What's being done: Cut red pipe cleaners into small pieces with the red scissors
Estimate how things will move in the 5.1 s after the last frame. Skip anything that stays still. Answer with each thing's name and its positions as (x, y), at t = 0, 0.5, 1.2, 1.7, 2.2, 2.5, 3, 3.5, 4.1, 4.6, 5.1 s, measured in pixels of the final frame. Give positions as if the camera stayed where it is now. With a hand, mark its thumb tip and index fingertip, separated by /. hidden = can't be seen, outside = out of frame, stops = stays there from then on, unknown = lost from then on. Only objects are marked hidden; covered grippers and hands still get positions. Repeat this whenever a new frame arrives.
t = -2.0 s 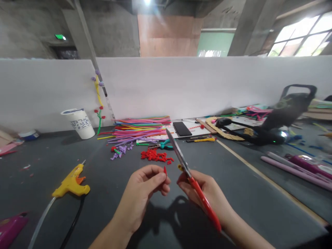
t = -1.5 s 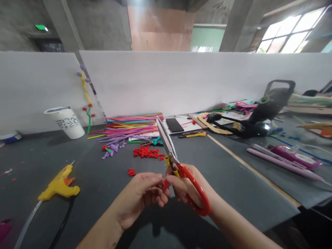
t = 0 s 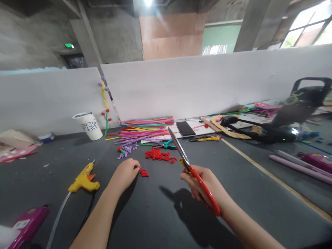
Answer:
red-handled scissors: (189, 167) (187, 163) (190, 163) (190, 159) (183, 162) (179, 162) (179, 163) (188, 159) (186, 164) (184, 168) (188, 163)
short red pipe cleaner piece: hidden hidden hidden hidden (167, 167) (168, 171) (170, 176) (172, 170) (172, 170) (172, 177) (172, 173)
left hand: (138, 168)/(142, 172) (147, 159)/(146, 154) (152, 158)/(151, 153) unknown
right hand: (180, 174)/(185, 180) (178, 169)/(186, 176) (182, 169)/(187, 175) (180, 165)/(187, 173) (175, 170)/(179, 174) (172, 171)/(175, 174) (171, 173)/(174, 177) (176, 165)/(177, 170) (174, 169)/(175, 176) (175, 177)/(177, 178) (177, 172)/(178, 176)

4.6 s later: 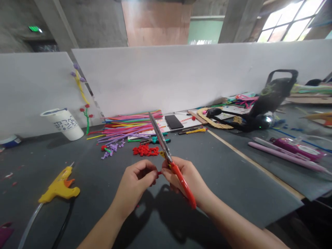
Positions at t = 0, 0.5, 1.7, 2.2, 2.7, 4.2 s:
red-handled scissors: (171, 163) (175, 157) (166, 172) (167, 179) (169, 181) (174, 169)
short red pipe cleaner piece: (159, 173) (158, 169) (140, 164) (135, 161) (136, 162) (162, 185)
left hand: (157, 173)/(158, 176) (161, 172)/(159, 175) (144, 168)/(143, 169) (136, 165)/(136, 162) (138, 165)/(139, 164) (166, 189)/(167, 193)
right hand: (161, 173)/(164, 174) (164, 167)/(165, 172) (160, 186)/(168, 177) (163, 192)/(175, 187) (164, 193)/(178, 189) (163, 187)/(161, 185)

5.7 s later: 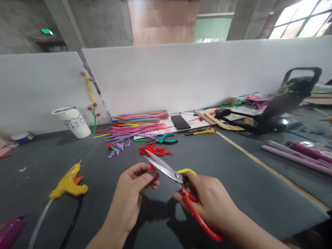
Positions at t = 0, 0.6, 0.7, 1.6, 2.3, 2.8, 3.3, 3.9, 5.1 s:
red-handled scissors: (180, 179) (181, 186) (181, 186) (182, 187) (181, 187) (180, 187) (191, 174) (184, 170) (183, 185)
short red pipe cleaner piece: (152, 167) (150, 166) (150, 165) (150, 165) (148, 164) (148, 164) (169, 180) (174, 196) (151, 165)
left hand: (156, 172)/(155, 172) (153, 172)/(154, 171) (153, 172)/(154, 171) (152, 172)/(153, 171) (152, 172)/(151, 173) (151, 170)/(150, 171) (172, 185)/(174, 188) (176, 187)/(174, 199) (154, 172)/(155, 172)
right hand: (176, 195)/(185, 188) (178, 199)/(190, 196) (178, 199)/(190, 196) (179, 200)/(191, 197) (177, 201)/(191, 198) (177, 200)/(192, 198) (180, 182)/(182, 187) (175, 186)/(175, 188) (180, 200)/(193, 197)

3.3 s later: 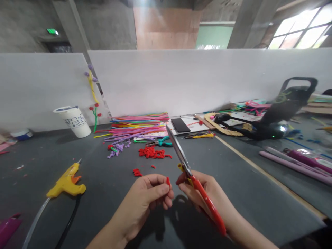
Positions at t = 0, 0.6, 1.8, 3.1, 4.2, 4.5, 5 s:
red-handled scissors: (190, 176) (183, 172) (182, 188) (182, 189) (184, 175) (186, 167) (179, 178)
short red pipe cleaner piece: (168, 182) (173, 198) (151, 167) (150, 166) (175, 198) (174, 194) (174, 197)
left hand: (171, 187)/(172, 190) (175, 189)/(172, 201) (153, 173)/(154, 173) (155, 171)/(154, 172) (178, 202)/(176, 204) (176, 199)/(174, 202) (177, 196)/(174, 196)
right hand: (179, 185)/(180, 189) (173, 188)/(173, 190) (178, 203)/(191, 201) (178, 203)/(191, 203) (174, 194)/(176, 195) (177, 185)/(175, 187) (178, 194)/(180, 195)

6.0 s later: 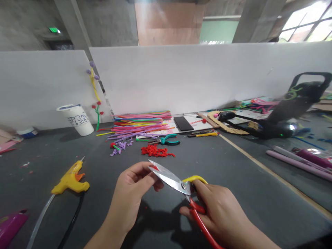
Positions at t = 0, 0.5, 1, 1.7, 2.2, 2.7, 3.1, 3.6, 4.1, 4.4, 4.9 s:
red-handled scissors: (186, 189) (186, 189) (186, 189) (195, 176) (188, 166) (191, 161) (184, 165) (190, 160) (189, 162) (191, 158) (190, 161)
short red pipe cleaner piece: (155, 167) (154, 168) (153, 167) (171, 185) (178, 195) (173, 186) (173, 185) (150, 168) (136, 167) hidden hidden
short red pipe cleaner piece: (157, 166) (157, 166) (157, 166) (157, 166) (157, 166) (157, 166) (157, 166) (157, 166) (157, 166) (157, 166) (165, 172)
left hand: (158, 173)/(159, 173) (157, 173)/(159, 174) (158, 173)/(159, 174) (174, 189)/(173, 193) (178, 193)/(176, 207) (176, 191)/(173, 197) (174, 193)/(171, 195) (149, 171)/(148, 175) (131, 166)/(135, 170) (141, 162)/(146, 159) (164, 168)/(166, 171)
right hand: (180, 208)/(195, 203) (180, 206)/(195, 203) (181, 204)/(195, 204) (181, 185)/(181, 190) (179, 185)/(182, 191) (178, 174)/(177, 182) (174, 179)/(175, 181) (178, 170)/(181, 175) (179, 171)/(182, 175) (182, 167)/(184, 172) (181, 170)/(183, 174)

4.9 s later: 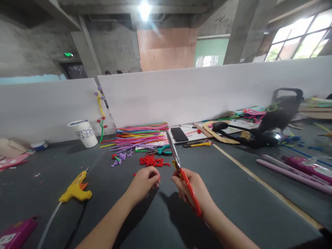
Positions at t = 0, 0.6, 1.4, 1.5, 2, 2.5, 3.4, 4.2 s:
red-handled scissors: (180, 169) (169, 175) (167, 180) (165, 181) (172, 180) (170, 192) (169, 189) (168, 192)
short red pipe cleaner piece: (159, 181) (161, 187) (161, 190) (160, 190) (156, 182) (138, 168) (137, 172) (134, 168)
left hand: (159, 177)/(160, 180) (163, 186)/(161, 191) (163, 194)/(162, 193) (163, 193)/(162, 194) (158, 184)/(159, 188) (141, 175)/(141, 174) (143, 175)/(143, 175) (138, 173)/(138, 171)
right hand: (172, 177)/(174, 182) (164, 188)/(166, 191) (168, 193)/(169, 195) (166, 193)/(169, 194) (167, 188)/(171, 192) (163, 206)/(172, 198) (165, 197)/(176, 197) (162, 203)/(173, 201)

